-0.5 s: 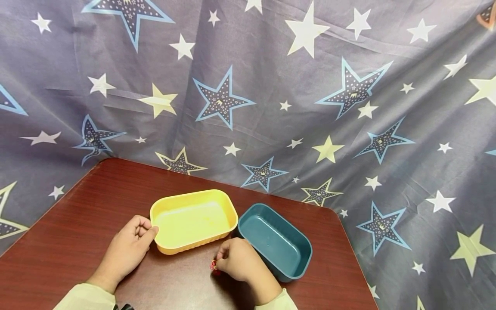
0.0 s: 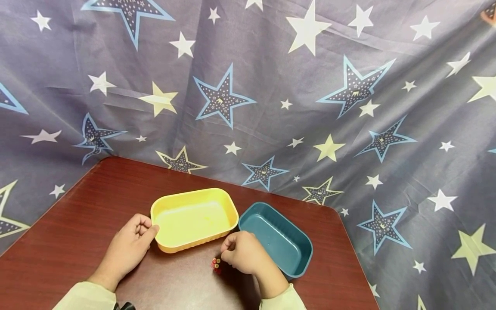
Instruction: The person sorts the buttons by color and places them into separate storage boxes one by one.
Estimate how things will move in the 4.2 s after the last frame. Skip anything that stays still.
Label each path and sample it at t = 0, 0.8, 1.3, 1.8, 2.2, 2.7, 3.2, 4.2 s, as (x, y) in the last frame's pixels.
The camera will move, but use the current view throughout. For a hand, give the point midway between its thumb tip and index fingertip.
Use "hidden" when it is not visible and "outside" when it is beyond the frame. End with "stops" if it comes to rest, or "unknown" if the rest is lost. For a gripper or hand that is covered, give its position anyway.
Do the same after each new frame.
red button: (222, 253) (234, 240) (254, 226) (259, 225) hidden hidden hidden (256, 233)
right hand: (220, 254) (230, 239) (249, 225) (254, 225) (254, 224) (242, 229) (225, 248) (215, 260)

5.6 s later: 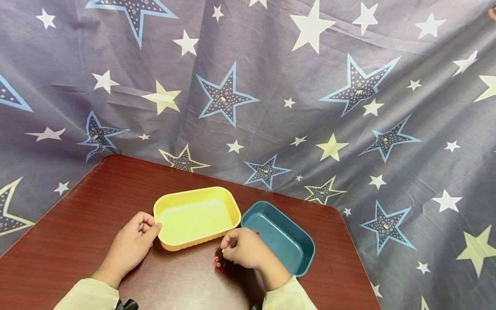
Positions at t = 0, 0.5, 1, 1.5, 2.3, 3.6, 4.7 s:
yellow button: (223, 251) (226, 231) (224, 215) (220, 204) hidden hidden hidden
right hand: (220, 250) (222, 230) (220, 216) (215, 205) (217, 205) (216, 261) (216, 264)

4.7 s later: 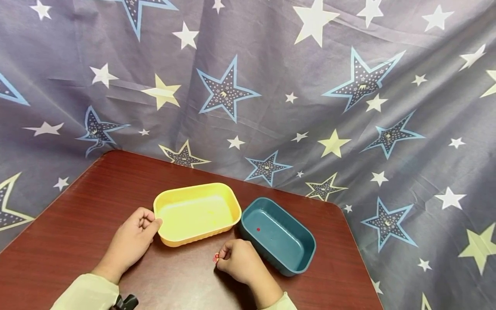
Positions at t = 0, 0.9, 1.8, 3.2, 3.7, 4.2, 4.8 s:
yellow button: (219, 259) (218, 257) (221, 252) (227, 202) (223, 198) hidden hidden
right hand: (216, 261) (216, 260) (219, 251) (223, 202) (219, 198) (218, 201) (222, 220)

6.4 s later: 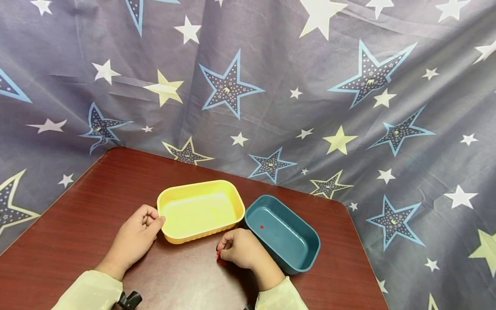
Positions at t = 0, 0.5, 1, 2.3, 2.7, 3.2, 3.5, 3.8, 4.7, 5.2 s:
red button: (219, 252) (219, 251) (223, 246) (262, 214) hidden hidden hidden hidden (256, 223) (256, 223)
right hand: (216, 252) (217, 251) (220, 244) (258, 213) (258, 214) (251, 218) (239, 230) (229, 241) (218, 253) (216, 255)

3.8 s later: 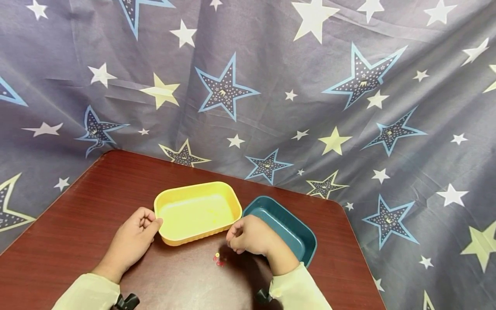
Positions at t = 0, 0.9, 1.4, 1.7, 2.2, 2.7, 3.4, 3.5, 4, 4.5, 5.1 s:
yellow button: (217, 255) (217, 255) (216, 254) (216, 254) (220, 246) (223, 224) (216, 207) (216, 207) hidden hidden hidden
right hand: (226, 242) (215, 255) (213, 256) (214, 256) (218, 246) (219, 223) (212, 207) (212, 207) (217, 214) (222, 253) (219, 264)

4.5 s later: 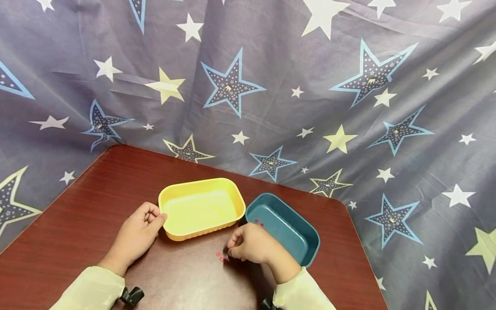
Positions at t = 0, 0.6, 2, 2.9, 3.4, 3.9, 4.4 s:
red button: (226, 259) (226, 259) (226, 258) (254, 229) (267, 213) (267, 214) (265, 218)
right hand: (226, 249) (223, 260) (226, 257) (250, 227) (262, 212) (261, 211) (245, 228)

